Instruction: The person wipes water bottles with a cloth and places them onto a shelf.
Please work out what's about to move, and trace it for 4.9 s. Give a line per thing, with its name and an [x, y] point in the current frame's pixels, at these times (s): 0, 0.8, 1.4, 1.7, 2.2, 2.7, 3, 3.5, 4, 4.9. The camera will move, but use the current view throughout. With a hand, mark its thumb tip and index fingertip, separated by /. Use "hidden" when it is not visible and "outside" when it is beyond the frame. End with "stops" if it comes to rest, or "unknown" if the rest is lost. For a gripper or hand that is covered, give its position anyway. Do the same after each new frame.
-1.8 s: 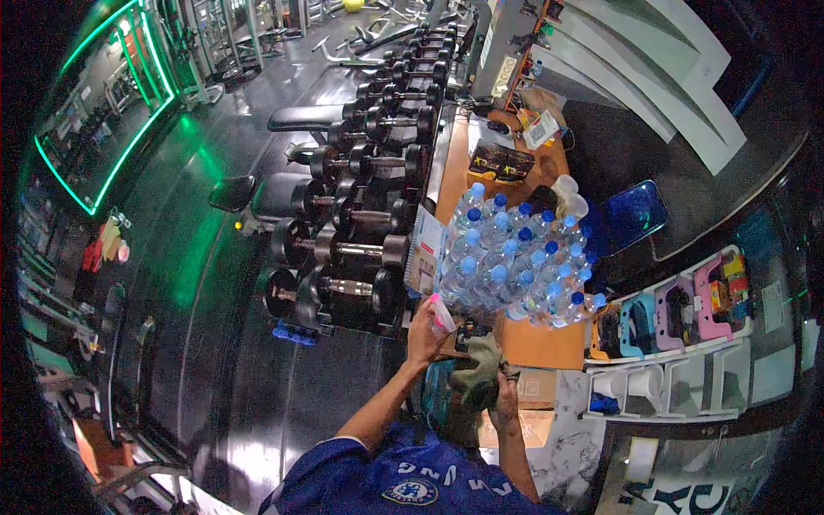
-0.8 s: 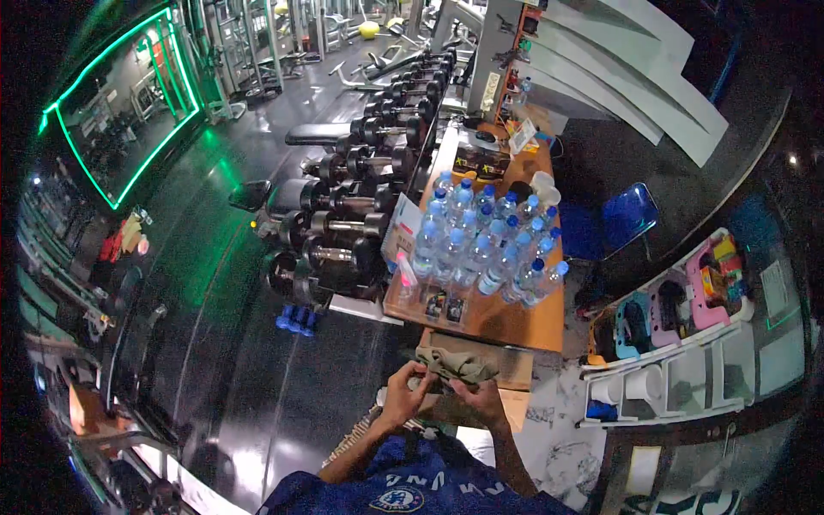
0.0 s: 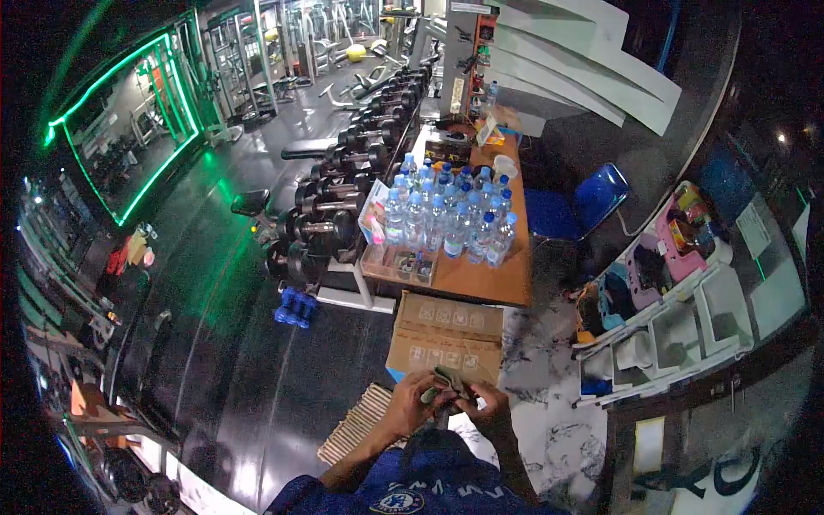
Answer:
olive green cloth: [448, 389] [559, 376] [588, 304] [570, 265] [551, 234] [549, 219] [546, 222] [547, 211] [561, 180] [548, 235]
water bottle with light blue cap: [500, 242] [500, 242] [500, 242] [500, 242] [507, 246] [510, 255] [510, 264] [499, 274] [506, 276] [518, 289]
left hand: [449, 396]/[445, 387] [562, 385]/[552, 373] [584, 295]/[576, 295] [536, 237]/[528, 231] [529, 219]/[519, 212] [531, 230]/[518, 220] [532, 242]/[516, 232] [524, 264]/[506, 247] [539, 257]/[517, 254] [552, 260]/[525, 252]
right hand: [458, 403]/[468, 383] [569, 383]/[570, 371] [595, 296]/[591, 288] [578, 253]/[574, 247] [556, 218]/[553, 217] [547, 203]/[544, 201] [543, 207]/[537, 206] [545, 184]/[534, 190] [568, 172]/[548, 158] [550, 229]/[542, 221]

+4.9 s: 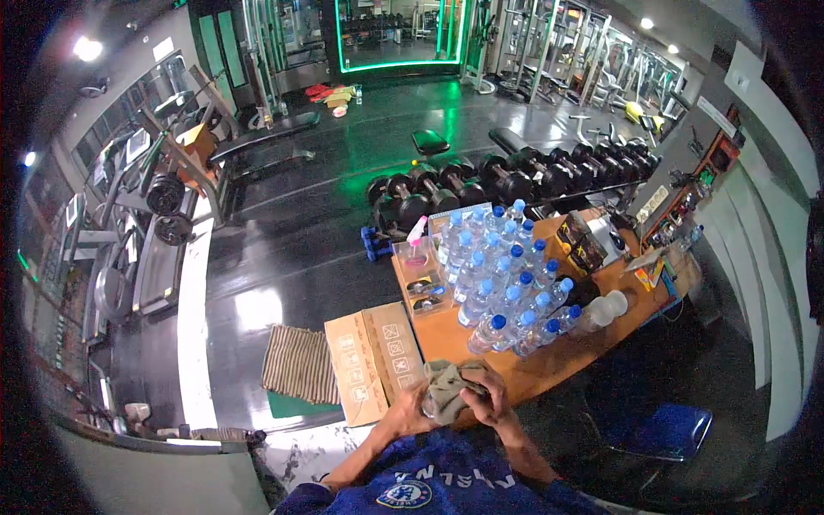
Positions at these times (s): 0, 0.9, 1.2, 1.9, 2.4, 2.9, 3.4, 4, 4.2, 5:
olive green cloth: [445, 390] [445, 380] [472, 358] [457, 399] [418, 413] [431, 384] [454, 378] [451, 371] [425, 378] [436, 405]
water bottle with light blue cap: [431, 402] [431, 402] [427, 405] [418, 405] [410, 402] [428, 413] [427, 410] [426, 412] [430, 415] [412, 408]
left hand: [448, 418]/[442, 379] [439, 421]/[433, 382] [434, 415]/[424, 385] [387, 382]/[425, 387] [375, 378]/[414, 378] [398, 384]/[423, 379] [393, 387]/[430, 386] [398, 386]/[431, 388] [401, 384]/[427, 383] [382, 383]/[413, 388]
right hand: [462, 390]/[462, 372] [450, 380]/[451, 361] [489, 358]/[494, 340] [465, 395]/[471, 381] [432, 423]/[429, 407] [430, 397]/[446, 358] [460, 391]/[465, 360] [456, 389]/[464, 359] [432, 405]/[432, 375] [441, 415]/[441, 383]

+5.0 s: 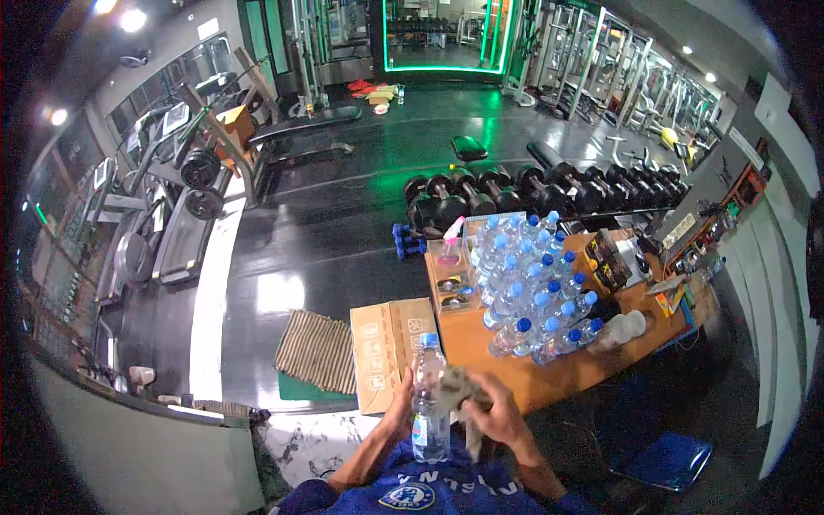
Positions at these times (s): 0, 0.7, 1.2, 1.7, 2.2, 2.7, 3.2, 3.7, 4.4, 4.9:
olive green cloth: [461, 393] [485, 339] [488, 342] [484, 348] [501, 386] [459, 382] [519, 353] [466, 399] [440, 433] [433, 400]
water bottle with light blue cap: [430, 399] [448, 397] [448, 399] [449, 402] [449, 405] [444, 359] [461, 370] [445, 367] [423, 367] [425, 361]
left hand: [408, 368]/[435, 378] [430, 367]/[460, 375] [434, 372]/[454, 374] [432, 375]/[458, 383] [428, 385]/[463, 394] [415, 358]/[446, 359] [440, 361]/[471, 362] [425, 360]/[457, 364] [403, 364]/[432, 365] [391, 358]/[442, 366]
right hand: [464, 402]/[469, 371] [481, 350]/[491, 330] [487, 349]/[497, 328] [481, 360]/[487, 336] [505, 388]/[510, 363] [465, 408]/[465, 390] [524, 367]/[522, 345] [459, 430]/[460, 405] [446, 445]/[435, 428] [438, 433]/[425, 418]

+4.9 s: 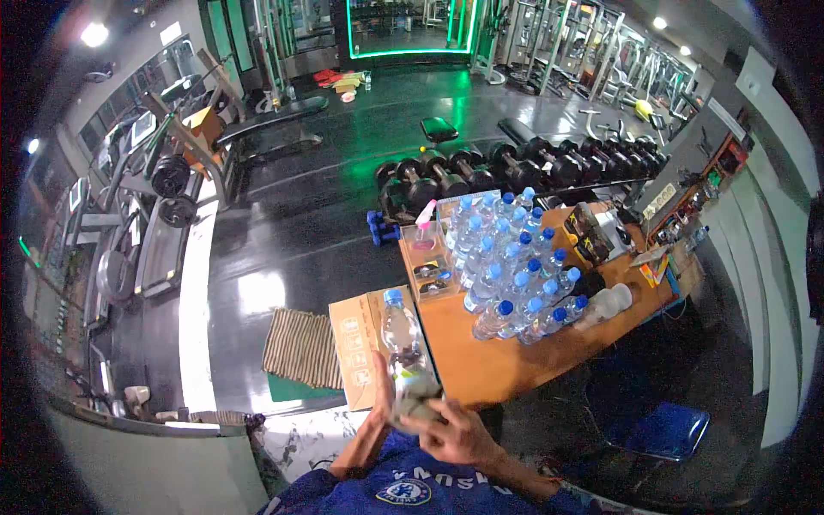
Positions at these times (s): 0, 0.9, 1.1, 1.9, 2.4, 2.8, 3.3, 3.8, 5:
olive green cloth: [416, 398] [435, 347] [409, 413] [429, 411] [440, 363] [436, 399] [426, 392] [456, 386] [482, 358]
water bottle with light blue cap: [406, 355] [422, 372] [402, 358] [388, 353] [385, 355] [364, 340] [365, 358] [373, 372] [399, 396]
left hand: [370, 355]/[423, 359] [402, 358]/[428, 359] [381, 350]/[413, 351] [365, 339]/[400, 337] [355, 343]/[395, 333] [376, 345]/[355, 325] [341, 348]/[370, 341] [331, 357]/[365, 352] [412, 416]/[397, 382]
right hand: [425, 431]/[409, 418] [431, 367]/[427, 346] [423, 434]/[409, 425] [437, 427]/[424, 417] [441, 381]/[436, 366] [463, 383]/[431, 390] [419, 411]/[429, 396] [448, 401]/[462, 383] [490, 377]/[481, 356]

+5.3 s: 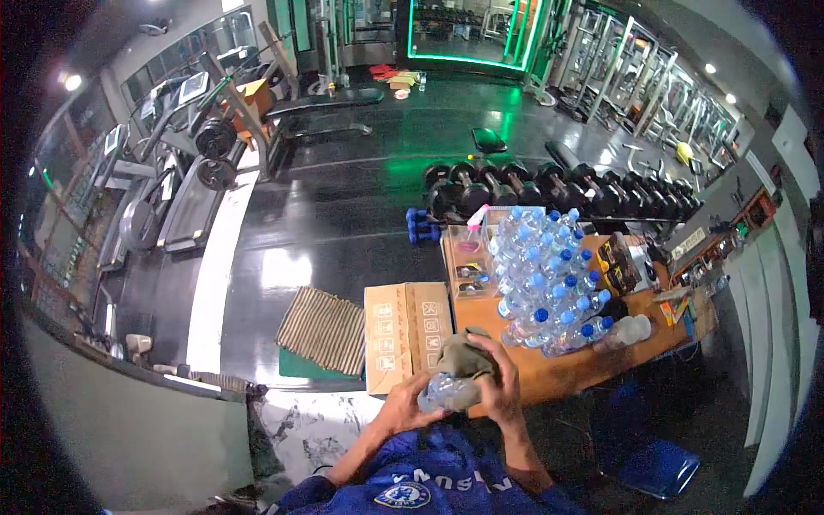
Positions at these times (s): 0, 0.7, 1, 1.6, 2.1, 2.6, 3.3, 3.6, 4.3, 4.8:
olive green cloth: [466, 358] [496, 355] [495, 380] [491, 509] outside [484, 501] outside outside hidden hidden
water bottle with light blue cap: [445, 390] [453, 394] [463, 409] [426, 464] [415, 466] [427, 430] outside outside hidden hidden
left hand: [442, 411]/[439, 377] [444, 418]/[441, 383] [453, 433]/[454, 399] [404, 438]/[451, 461] [397, 429]/[440, 470] [412, 386]/[452, 432] outside outside unknown
right hand: [478, 370]/[471, 341] [511, 361]/[502, 346] [503, 396]/[511, 365] outside/[495, 511] outside outside/[491, 508] outside outside unknown

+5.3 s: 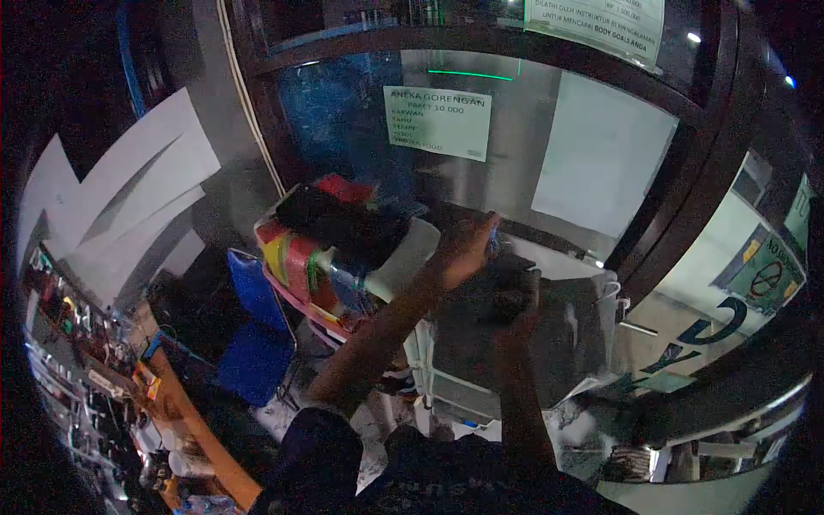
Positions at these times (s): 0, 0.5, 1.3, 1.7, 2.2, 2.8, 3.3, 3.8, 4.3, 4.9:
olive green cloth: [510, 288] [510, 294] [416, 403] outside outside outside outside outside outside outside
water bottle with light blue cap: [489, 250] [486, 252] [461, 274] hidden hidden hidden hidden hidden hidden hidden
left hand: [487, 245]/[494, 218] [472, 244]/[493, 216] [293, 495]/[289, 489] outside outside outside outside outside outside outside
right hand: [532, 281]/[514, 271] [535, 292]/[521, 278] [440, 389]/[416, 379] outside outside outside outside outside outside outside

